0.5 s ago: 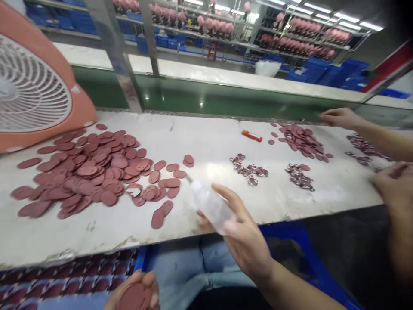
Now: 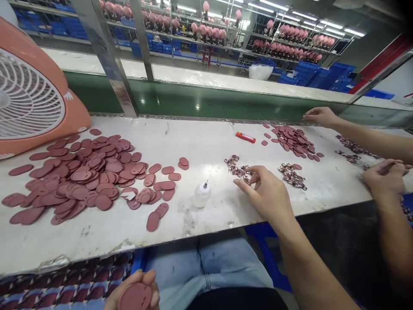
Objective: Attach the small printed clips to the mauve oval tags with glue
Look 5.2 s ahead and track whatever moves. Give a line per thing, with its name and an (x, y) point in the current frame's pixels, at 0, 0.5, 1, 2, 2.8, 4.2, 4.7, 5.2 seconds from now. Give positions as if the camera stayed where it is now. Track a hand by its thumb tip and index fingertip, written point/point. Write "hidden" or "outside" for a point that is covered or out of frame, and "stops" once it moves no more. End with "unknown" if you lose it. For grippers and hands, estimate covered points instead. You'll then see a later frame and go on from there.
mauve oval tag: hidden (160, 306) outside outside outside (136, 278) outside outside
small printed clip: (248, 179) (236, 216) (176, 309) outside outside (126, 305) outside outside
right hand: (234, 182)/(242, 172) (234, 216)/(230, 214) outside outside outside (148, 300)/(132, 300) unknown

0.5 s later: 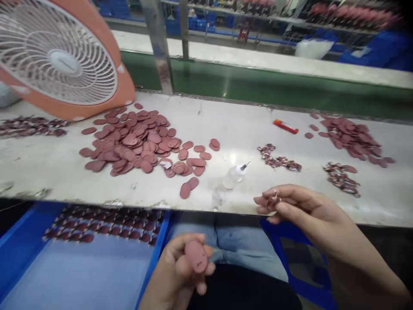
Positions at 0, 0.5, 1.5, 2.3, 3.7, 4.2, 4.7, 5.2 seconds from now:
mauve oval tag: (196, 256) (200, 270) (200, 271) (195, 271) (172, 230) (98, 252) (85, 254) hidden
small printed clip: (271, 201) (211, 262) (205, 282) (201, 285) (165, 247) (90, 259) (77, 260) hidden
left hand: (190, 254)/(202, 242) (191, 269)/(207, 269) (194, 272)/(206, 269) (193, 271)/(202, 266) (173, 253)/(168, 250) (103, 247)/(103, 249) (91, 251)/(85, 253) (109, 228)/(96, 224)
right hand: (271, 199)/(263, 198) (214, 271)/(198, 271) (217, 278)/(207, 295) (211, 279)/(209, 300) (181, 249)/(170, 245) unknown

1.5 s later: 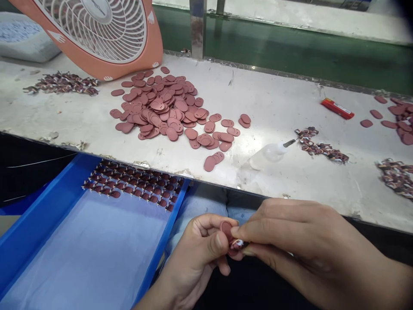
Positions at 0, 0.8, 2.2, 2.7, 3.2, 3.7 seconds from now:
mauve oval tag: (228, 234) (222, 233) (199, 193) (127, 202) (115, 203) hidden
small printed clip: (237, 245) (230, 246) (191, 207) (121, 206) (110, 206) hidden
left hand: (226, 233)/(231, 234) (223, 232)/(227, 231) (200, 214)/(192, 211) (131, 199)/(130, 201) (120, 202)/(115, 202) (136, 184)/(125, 179)
right hand: (249, 244)/(239, 256) (240, 244)/(238, 261) (207, 213)/(199, 206) unknown

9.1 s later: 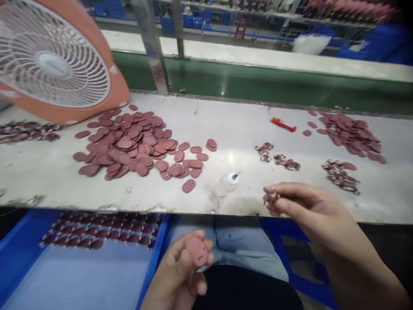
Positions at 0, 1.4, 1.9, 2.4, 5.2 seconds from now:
mauve oval tag: (197, 251) (191, 275) (182, 305) (171, 297) (87, 254)
small printed clip: (271, 200) (204, 285) outside outside hidden
left hand: (192, 247)/(201, 238) (193, 273)/(204, 277) outside/(202, 288) outside/(196, 283) (96, 248)/(92, 249)
right hand: (267, 199)/(262, 194) (212, 283)/(206, 300) unknown

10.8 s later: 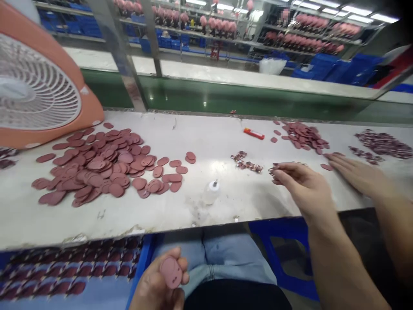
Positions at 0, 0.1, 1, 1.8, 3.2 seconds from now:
mauve oval tag: hidden (175, 275) (177, 298) (176, 295) (176, 303)
small printed clip: (276, 174) (270, 188) (186, 292) (183, 294) outside
right hand: (274, 171)/(273, 168) (267, 188)/(265, 184) (200, 290)/(186, 304) (193, 289)/(182, 299) unknown

